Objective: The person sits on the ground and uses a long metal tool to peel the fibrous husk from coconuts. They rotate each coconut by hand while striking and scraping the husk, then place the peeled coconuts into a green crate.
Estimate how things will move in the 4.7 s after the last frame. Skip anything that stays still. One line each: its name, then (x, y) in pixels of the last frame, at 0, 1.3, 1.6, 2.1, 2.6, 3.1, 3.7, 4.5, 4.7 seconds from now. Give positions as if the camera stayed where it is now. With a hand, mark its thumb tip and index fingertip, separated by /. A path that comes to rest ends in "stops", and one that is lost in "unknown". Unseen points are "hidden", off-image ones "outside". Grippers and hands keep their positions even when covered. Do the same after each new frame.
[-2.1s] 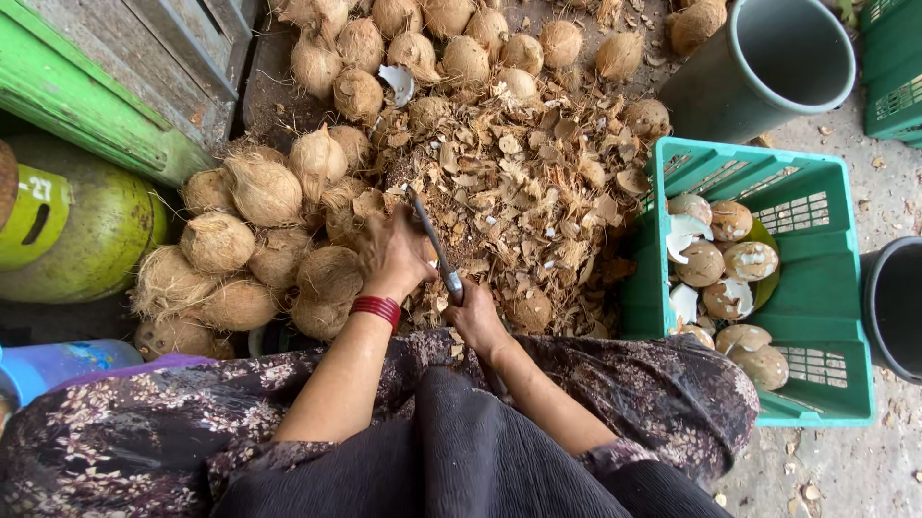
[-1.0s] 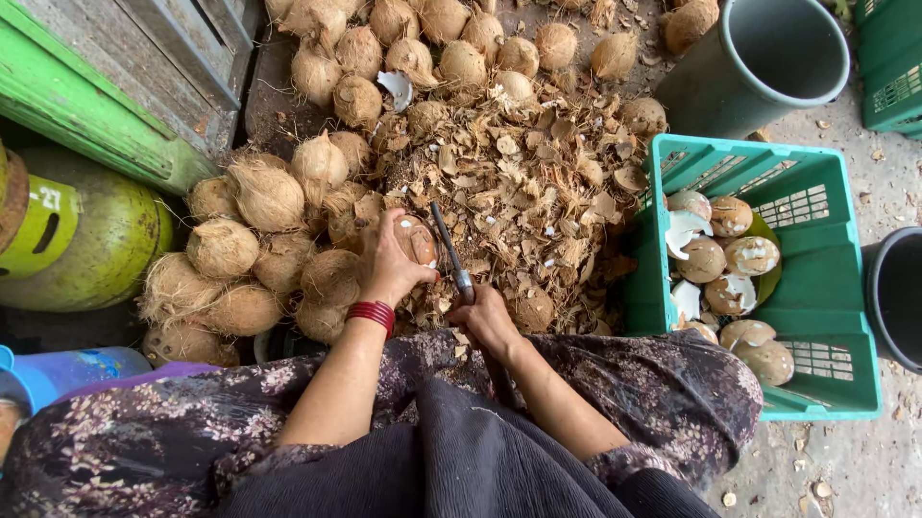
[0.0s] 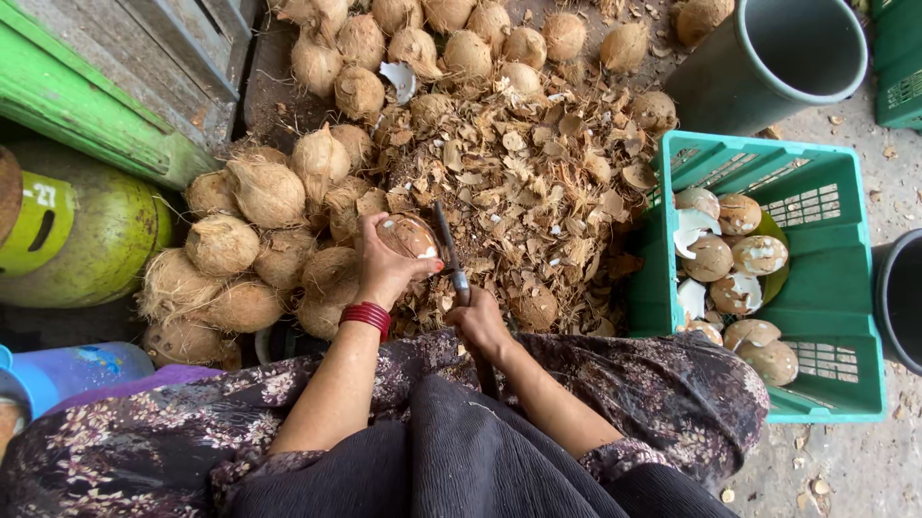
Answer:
long metal machete with wooden handle: (460, 281) (458, 278) (458, 281) (454, 279) (457, 278) (472, 260) (472, 265) (450, 284) (446, 275)
left hand: (442, 262)/(387, 212) (431, 274)/(411, 203) (433, 279)/(407, 206) (431, 279)/(408, 209) (430, 277)/(413, 211) (430, 274)/(405, 211) (429, 271)/(398, 205) stops

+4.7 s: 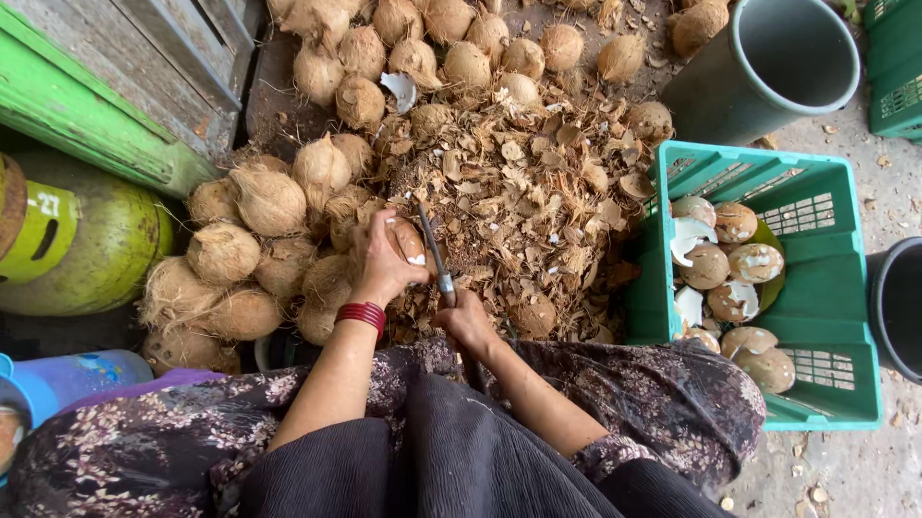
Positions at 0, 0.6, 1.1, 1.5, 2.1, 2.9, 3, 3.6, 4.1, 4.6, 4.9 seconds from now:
partly shelled brown coconut: (405, 243) (409, 246) (417, 247) (413, 255) (415, 255) (413, 256) (416, 248) (425, 254) (422, 251) (408, 244) (416, 255)
long metal machete with wooden handle: (445, 283) (454, 291) (453, 286) stops
left hand: (425, 283)/(392, 216) (430, 282)/(395, 218) (438, 282)/(406, 217) (430, 260)/(402, 216) (431, 258)/(407, 218) (432, 270)/(412, 223) (434, 279)/(413, 225) (425, 288)/(416, 224) (424, 287)/(416, 226) (438, 275)/(395, 217) (439, 288)/(405, 225)

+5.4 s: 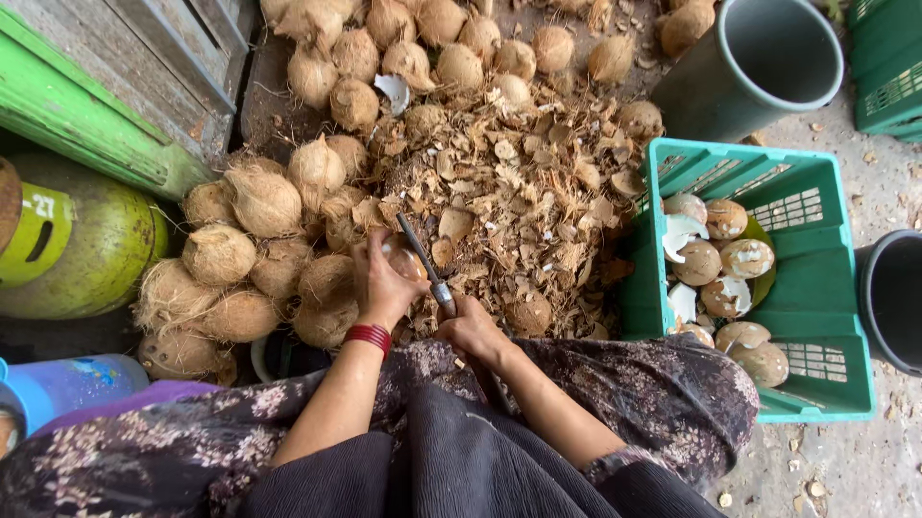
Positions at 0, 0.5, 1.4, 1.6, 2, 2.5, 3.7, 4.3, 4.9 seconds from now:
partly shelled brown coconut: (402, 262) (406, 251) stops
long metal machete with wooden handle: (441, 292) (448, 289) (458, 289) (455, 280) (451, 285) (476, 265) (452, 290) (444, 288) (453, 288)
right hand: (438, 328)/(443, 318) (441, 327)/(446, 323) (446, 315)/(453, 313) (448, 321)/(451, 320) (444, 318)/(448, 313) (452, 298)/(465, 296) (449, 319)/(452, 310) stops

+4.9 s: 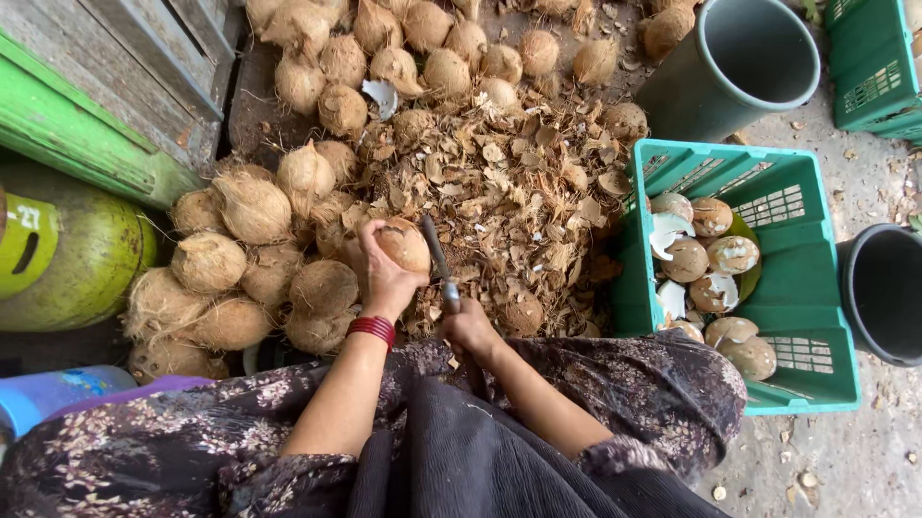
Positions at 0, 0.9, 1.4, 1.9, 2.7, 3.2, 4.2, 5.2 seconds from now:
partly shelled brown coconut: (403, 248) (395, 246) (405, 248) (407, 250) (429, 255) (406, 253) (405, 262) (397, 255)
long metal machete with wooden handle: (449, 291) (436, 286) (447, 290) (446, 287) (475, 285) (472, 278) (438, 295) (449, 278)
left hand: (425, 277)/(382, 220) (422, 285)/(384, 220) (426, 279)/(390, 215) (428, 281)/(393, 221) (426, 288)/(426, 223) (424, 291)/(401, 221) (424, 271)/(392, 228) (421, 289)/(386, 225)
right hand: (442, 322)/(447, 319) (425, 325)/(433, 316) (431, 326)/(441, 323) (431, 320)/(434, 325) (464, 300)/(477, 310) (449, 307)/(455, 301) (438, 322)/(442, 317) (441, 317)/(447, 313)

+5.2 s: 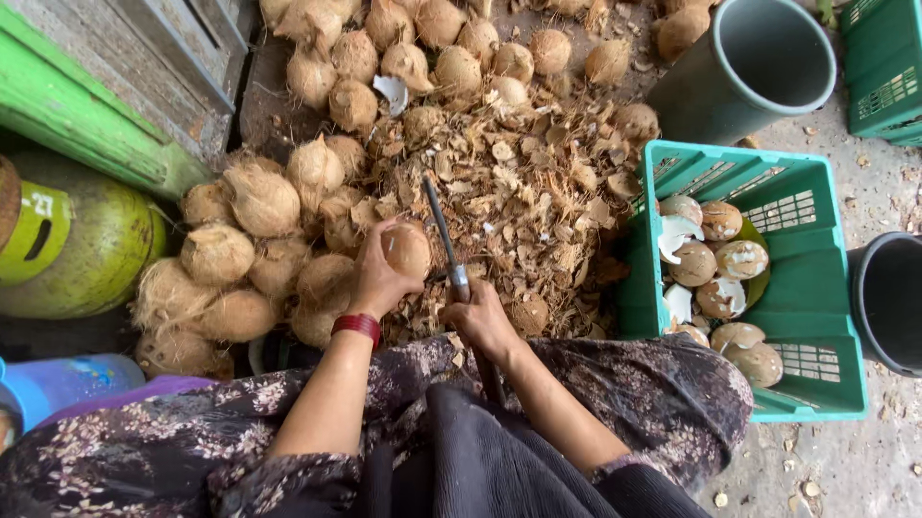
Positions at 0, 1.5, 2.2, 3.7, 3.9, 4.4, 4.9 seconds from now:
left hand: (428, 284)/(395, 220) (420, 276)/(378, 222) (434, 275)/(404, 213) (420, 279)/(384, 223) (419, 279)/(384, 220) (426, 275)/(407, 212) (422, 266)/(403, 212)
right hand: (448, 314)/(454, 309) (440, 313)/(444, 306) (450, 314)/(456, 310) (439, 305)/(454, 303) (431, 324)/(439, 317) (446, 304)/(455, 300) (446, 311)/(457, 309)

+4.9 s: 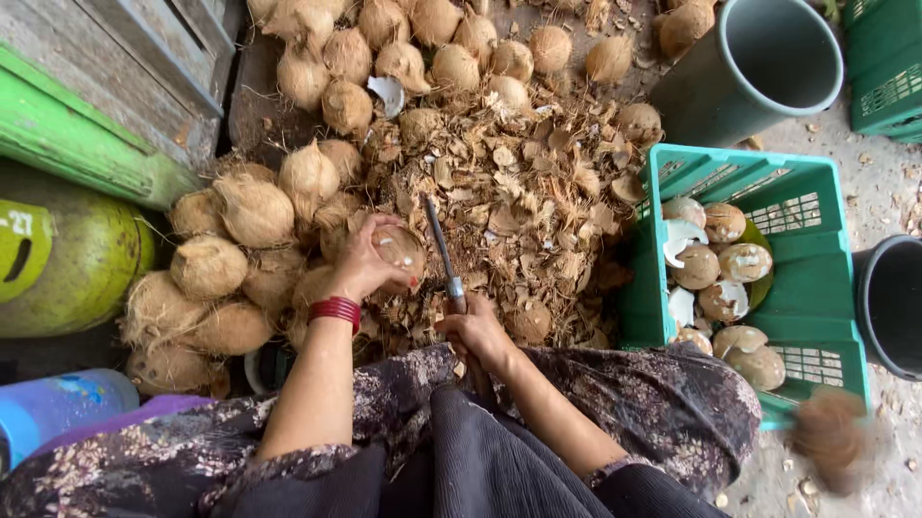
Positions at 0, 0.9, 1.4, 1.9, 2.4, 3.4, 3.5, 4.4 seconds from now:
long metal machete with wooden handle: (454, 286) (436, 284) (436, 291) (444, 299) (456, 298) (472, 278) (480, 286) (454, 294)
left hand: (417, 272)/(398, 217) (417, 279)/(401, 219) (415, 267)/(393, 218) (414, 272)/(395, 224) (420, 252)/(372, 225) (433, 279)/(401, 231) (432, 280)/(400, 231) (421, 281)/(397, 225)
right hand: (442, 318)/(453, 316) (425, 320)/(428, 309) (430, 318)/(440, 312) (434, 324)/(445, 314) (442, 332)/(450, 329) (456, 322)/(466, 320) (451, 322)/(464, 319) (438, 329)/(448, 324)

